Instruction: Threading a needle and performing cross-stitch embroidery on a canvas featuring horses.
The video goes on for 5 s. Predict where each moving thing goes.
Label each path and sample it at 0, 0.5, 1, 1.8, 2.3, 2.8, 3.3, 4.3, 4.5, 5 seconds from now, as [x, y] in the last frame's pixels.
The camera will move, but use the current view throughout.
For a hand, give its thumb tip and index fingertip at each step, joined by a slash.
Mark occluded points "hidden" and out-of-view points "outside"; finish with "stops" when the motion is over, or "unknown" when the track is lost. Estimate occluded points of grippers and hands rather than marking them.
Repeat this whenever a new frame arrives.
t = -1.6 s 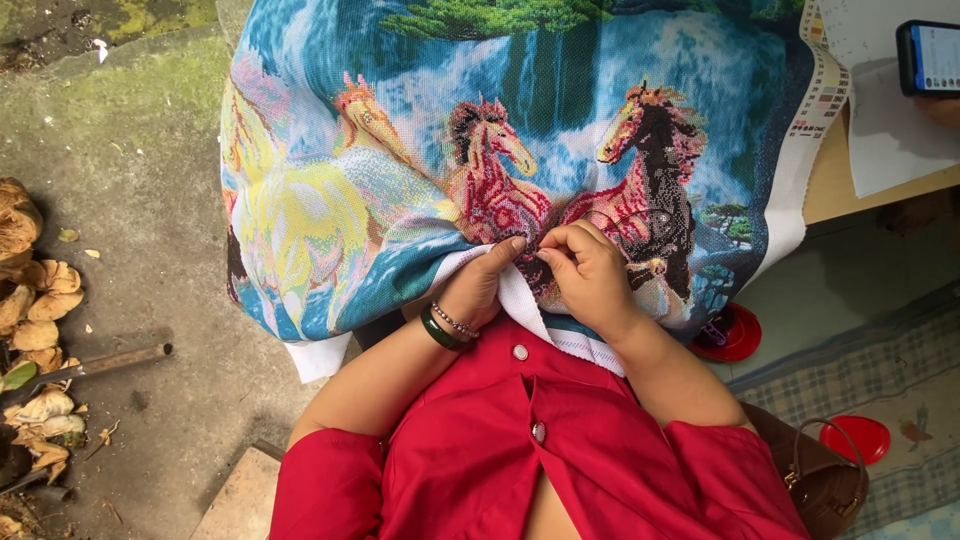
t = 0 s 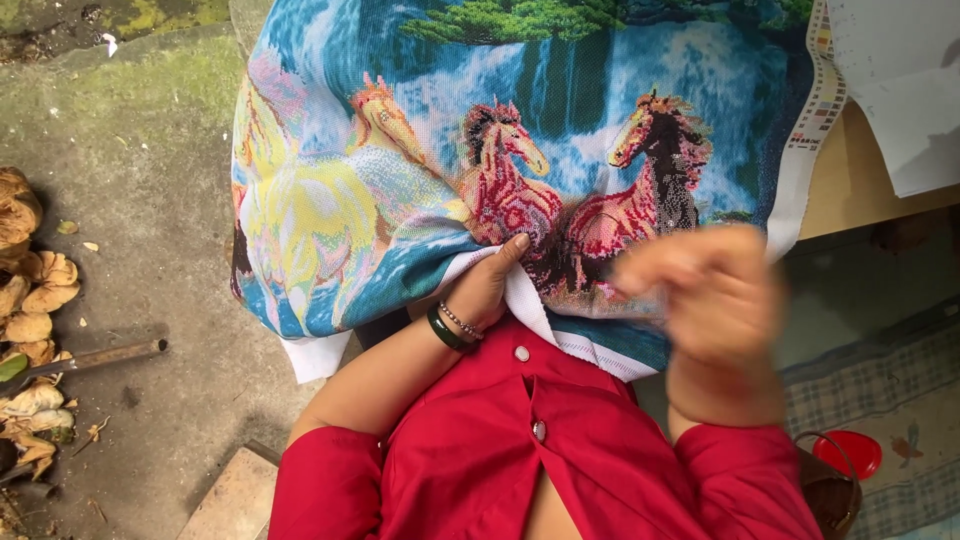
embroidery needle with thread: [612, 280] hidden hidden [544, 250] [544, 250] [541, 252] [539, 251] hidden hidden [542, 248]
left hand: [541, 226]/[541, 225] [539, 220]/[541, 222] [533, 230]/[533, 223] [531, 237]/[518, 215] [543, 240]/[531, 216] [538, 246]/[538, 232] [541, 246]/[542, 240] [535, 232]/[538, 229] stops

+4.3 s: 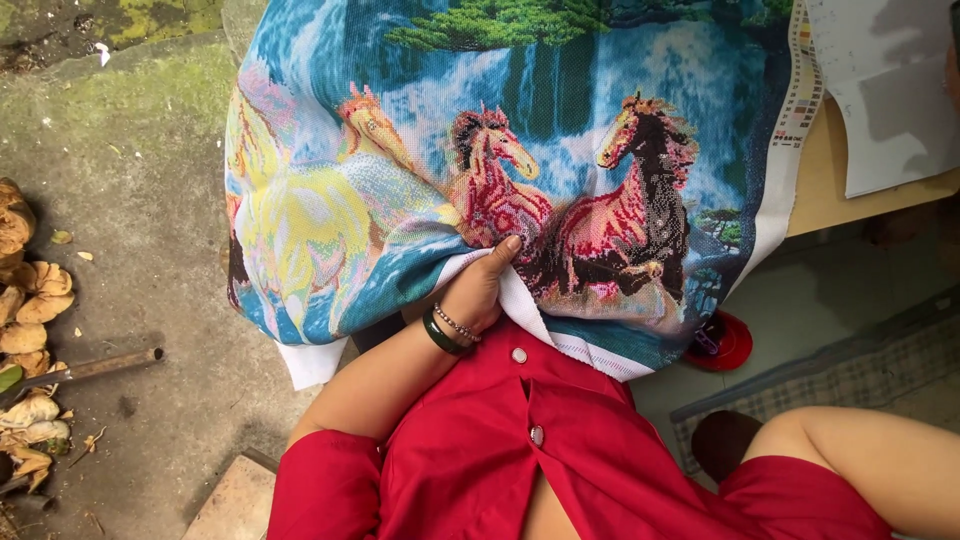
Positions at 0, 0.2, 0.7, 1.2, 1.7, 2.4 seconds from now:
right hand: [780, 245]/[780, 242] [720, 244]/[726, 239] [538, 250]/[537, 247] [543, 250]/[538, 250] [536, 244]/[532, 243] [545, 251]/[514, 221]

